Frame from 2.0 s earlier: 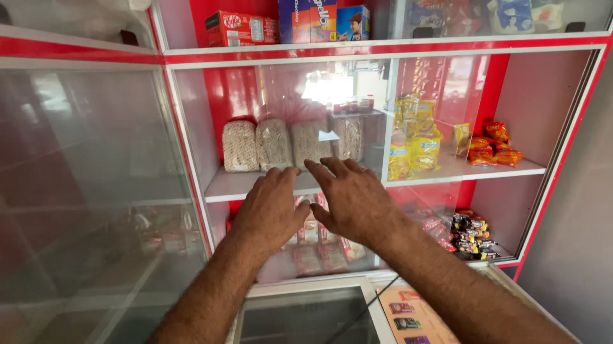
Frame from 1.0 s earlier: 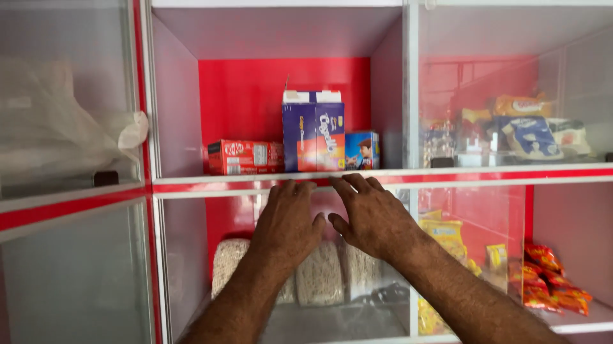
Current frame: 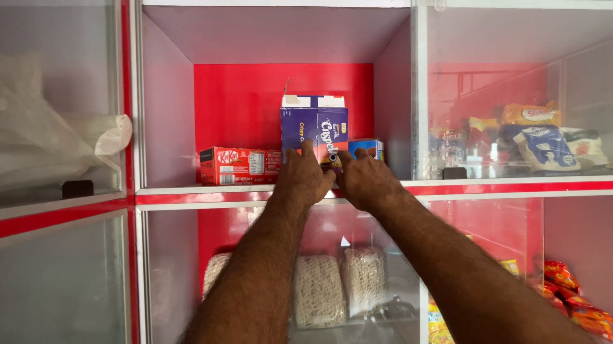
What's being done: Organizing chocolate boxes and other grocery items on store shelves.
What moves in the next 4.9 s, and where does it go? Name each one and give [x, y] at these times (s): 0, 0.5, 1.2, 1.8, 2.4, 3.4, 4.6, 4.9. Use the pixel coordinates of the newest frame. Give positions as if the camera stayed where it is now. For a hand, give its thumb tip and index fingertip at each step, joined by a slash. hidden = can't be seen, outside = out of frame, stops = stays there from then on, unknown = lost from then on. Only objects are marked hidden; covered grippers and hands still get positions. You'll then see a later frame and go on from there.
purple Crispello chocolate box: [314, 133] [314, 133] [311, 137] [308, 123] [327, 135] outside hidden hidden
left hand: [332, 176]/[305, 142] [325, 179]/[287, 145] [327, 183]/[279, 141] [318, 157]/[284, 155] [296, 133]/[275, 154] outside unknown
right hand: [336, 175]/[346, 156] [313, 201]/[340, 161] [312, 210]/[328, 146] [306, 167]/[354, 119] [361, 121]/[389, 133] unknown

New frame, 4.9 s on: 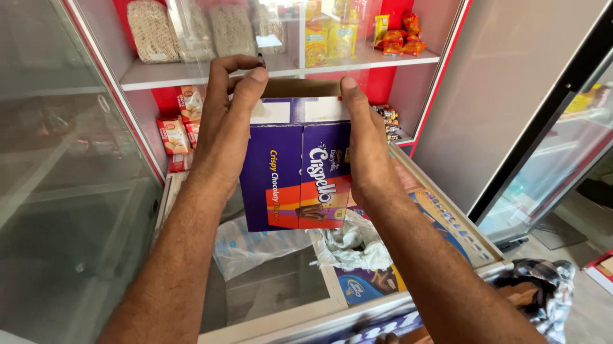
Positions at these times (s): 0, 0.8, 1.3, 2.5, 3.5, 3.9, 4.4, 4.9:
purple Crispello chocolate box: [297, 162] [348, 245] [378, 295] outside outside outside hidden hidden
left hand: [257, 75]/[256, 63] [351, 179]/[349, 165] [396, 237]/[365, 193] outside outside unknown
right hand: [353, 84]/[330, 101] [412, 174]/[375, 179] [465, 230]/[421, 205] outside unknown

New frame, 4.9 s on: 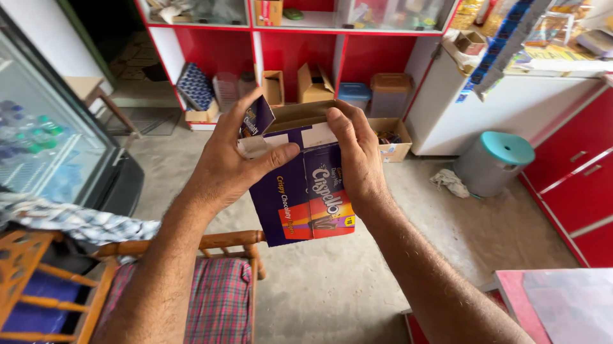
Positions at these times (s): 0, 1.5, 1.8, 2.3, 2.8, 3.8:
purple Crispello chocolate box: [301, 180] [452, 74] [498, 78] [571, 82] outside outside
left hand: [294, 153]/[263, 89] [461, 61]/[462, 21] [503, 68]/[511, 23] [572, 75]/[592, 39] outside outside
right hand: [337, 112]/[331, 104] [499, 40]/[499, 48] [551, 44]/[539, 56] outside outside outside

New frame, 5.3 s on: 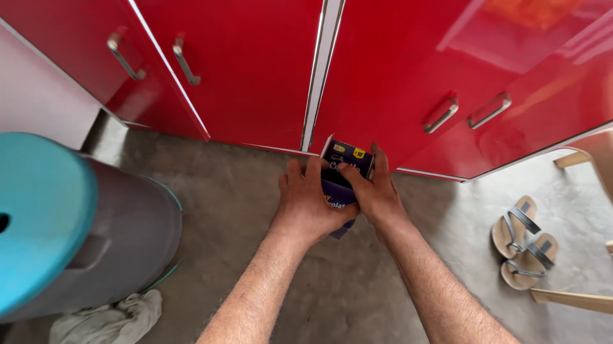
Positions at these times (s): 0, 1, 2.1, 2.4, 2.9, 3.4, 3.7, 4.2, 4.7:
purple Crispello chocolate box: [340, 186] [315, 211] [320, 220] stops
left hand: [356, 213]/[324, 166] [325, 215]/[321, 193] [314, 203]/[310, 191] [313, 205]/[310, 190] [318, 203]/[312, 189] [319, 205]/[312, 186] [318, 198]/[311, 182] stops
right hand: [344, 165]/[377, 146] [324, 204]/[327, 186] [320, 200]/[321, 196] [318, 201]/[318, 194] [316, 198]/[319, 191] [314, 197]/[314, 185] [313, 198]/[313, 184] [309, 201]/[314, 182] [311, 199]/[315, 179]

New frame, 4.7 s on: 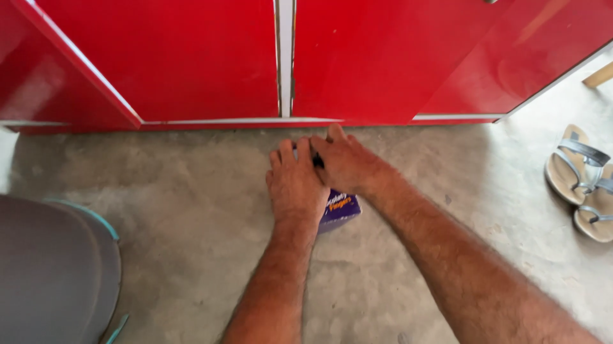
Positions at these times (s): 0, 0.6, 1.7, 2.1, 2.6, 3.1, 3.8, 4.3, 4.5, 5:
purple Crispello chocolate box: [334, 199] [310, 199] [344, 182] [347, 181] [383, 179] [386, 179] [387, 184] [385, 176] [396, 171] [452, 168]
left hand: [321, 165]/[307, 144] [289, 173]/[269, 160] [341, 205]/[322, 136] [348, 202]/[317, 143] [385, 199]/[357, 138] [384, 197]/[361, 137] [373, 191]/[357, 147] [380, 174]/[362, 132] [391, 176]/[375, 132] [432, 171]/[419, 133]
right hand: [312, 172]/[310, 141] [299, 186]/[304, 162] [374, 203]/[326, 149] [371, 203]/[330, 141] [400, 196]/[371, 145] [401, 192]/[376, 144] [396, 194]/[370, 138] [396, 185]/[385, 119] [408, 187]/[385, 126] [456, 180]/[439, 127]

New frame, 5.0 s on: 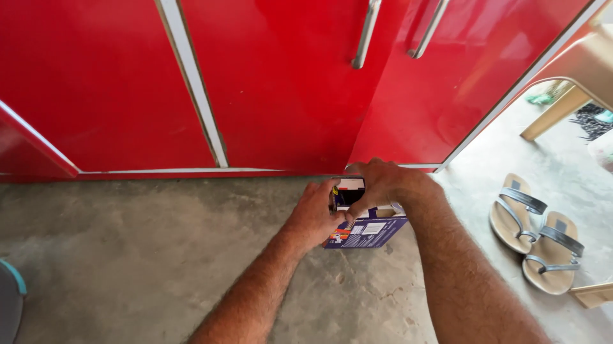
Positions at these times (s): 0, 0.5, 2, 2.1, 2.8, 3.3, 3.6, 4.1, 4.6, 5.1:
left hand: [346, 219]/[335, 181] [347, 215]/[336, 180] [350, 220]/[333, 176] [353, 224]/[339, 186] [351, 234]/[330, 182] [347, 232]/[329, 180] [348, 230]/[326, 179] [350, 219]/[333, 181] [366, 214]/[343, 171] [359, 152]/[349, 120]
right hand: [356, 227]/[349, 175] [361, 215]/[356, 167] [356, 219]/[351, 183] [356, 218]/[353, 181] [345, 225]/[347, 184] [343, 220]/[347, 184] [352, 217]/[362, 170] [356, 202]/[368, 171] [361, 203]/[373, 171] [364, 129]/[374, 109]

